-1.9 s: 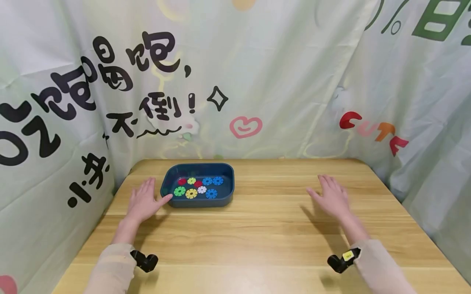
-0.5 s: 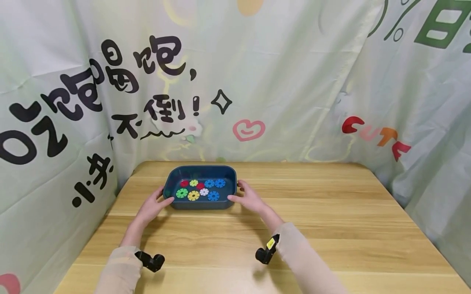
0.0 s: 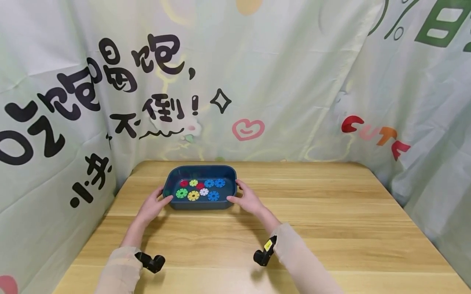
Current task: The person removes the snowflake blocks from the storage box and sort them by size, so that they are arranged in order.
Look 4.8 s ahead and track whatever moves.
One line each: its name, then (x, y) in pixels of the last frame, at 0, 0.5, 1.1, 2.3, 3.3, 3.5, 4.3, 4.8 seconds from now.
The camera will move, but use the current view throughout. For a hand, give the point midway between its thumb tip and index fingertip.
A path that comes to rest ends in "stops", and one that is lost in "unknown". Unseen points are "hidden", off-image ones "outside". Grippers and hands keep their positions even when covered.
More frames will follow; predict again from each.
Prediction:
dark blue storage box: (200, 187) (204, 188) (213, 191) (245, 207) (259, 218) (258, 218) (255, 217) (254, 217)
blue snowflake block: (219, 183) (223, 184) (231, 187) (261, 202) (273, 211) (272, 211) stops
blue snowflake block: (213, 196) (217, 198) (225, 200) (256, 217) (269, 229) (268, 228) stops
large yellow snowflake block: (194, 196) (196, 197) (204, 200) (233, 216) (245, 227) stops
left hand: (172, 191) (173, 192) (183, 193) (214, 211) (227, 223) (227, 223) (223, 222) (223, 219)
right hand: (235, 189) (238, 191) (249, 195) (286, 215) (302, 227) (301, 226) (298, 225) (306, 208)

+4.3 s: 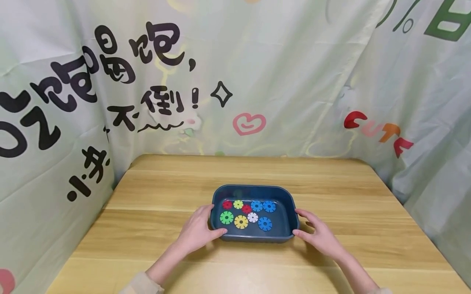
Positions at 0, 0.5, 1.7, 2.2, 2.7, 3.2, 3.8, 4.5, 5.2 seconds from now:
blue snowflake block: (269, 207) (269, 207) (269, 207) (267, 206) (265, 208) (265, 209) (263, 204) (274, 193) (312, 197)
right hand: (298, 222) (307, 205) (271, 198) (272, 204) (268, 211) (265, 209) (264, 202) (279, 192) (316, 194)

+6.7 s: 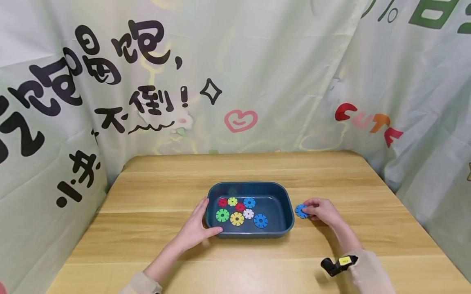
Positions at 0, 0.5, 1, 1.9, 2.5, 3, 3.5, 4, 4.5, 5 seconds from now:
right hand: (308, 210) (307, 209) (309, 209) (305, 190) (276, 188) (262, 204) (263, 218) (264, 221) (263, 219) (261, 218)

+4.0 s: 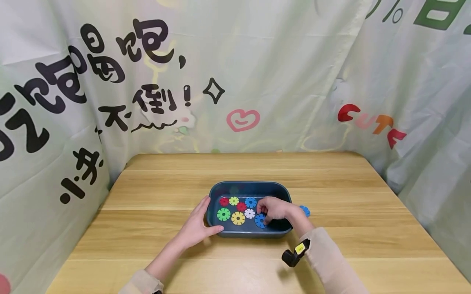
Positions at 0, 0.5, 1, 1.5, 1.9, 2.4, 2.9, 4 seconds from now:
blue snowflake block: (261, 220) (260, 221) (258, 221) (255, 215) (255, 207) (263, 198) (281, 193) (320, 205)
right hand: (266, 220) (264, 219) (262, 218) (260, 211) (260, 203) (269, 195) (288, 191) (329, 204)

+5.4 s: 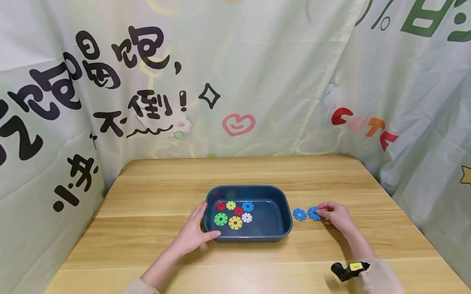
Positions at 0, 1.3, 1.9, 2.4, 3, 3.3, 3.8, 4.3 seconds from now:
right hand: (322, 211) (322, 213) (323, 211) (327, 206) (319, 192) (306, 184) (279, 182) (263, 189)

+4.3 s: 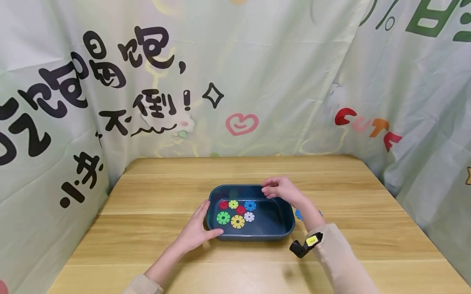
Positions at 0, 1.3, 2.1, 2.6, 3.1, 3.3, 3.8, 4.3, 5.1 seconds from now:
large yellow snowflake block: (238, 221) (237, 221) (240, 221) (238, 218) (249, 204) (256, 198) (290, 188) (317, 196) (332, 213)
right hand: (266, 189) (240, 220) (243, 220) (242, 215) (254, 201) (262, 196) (298, 187) (326, 196) (340, 213)

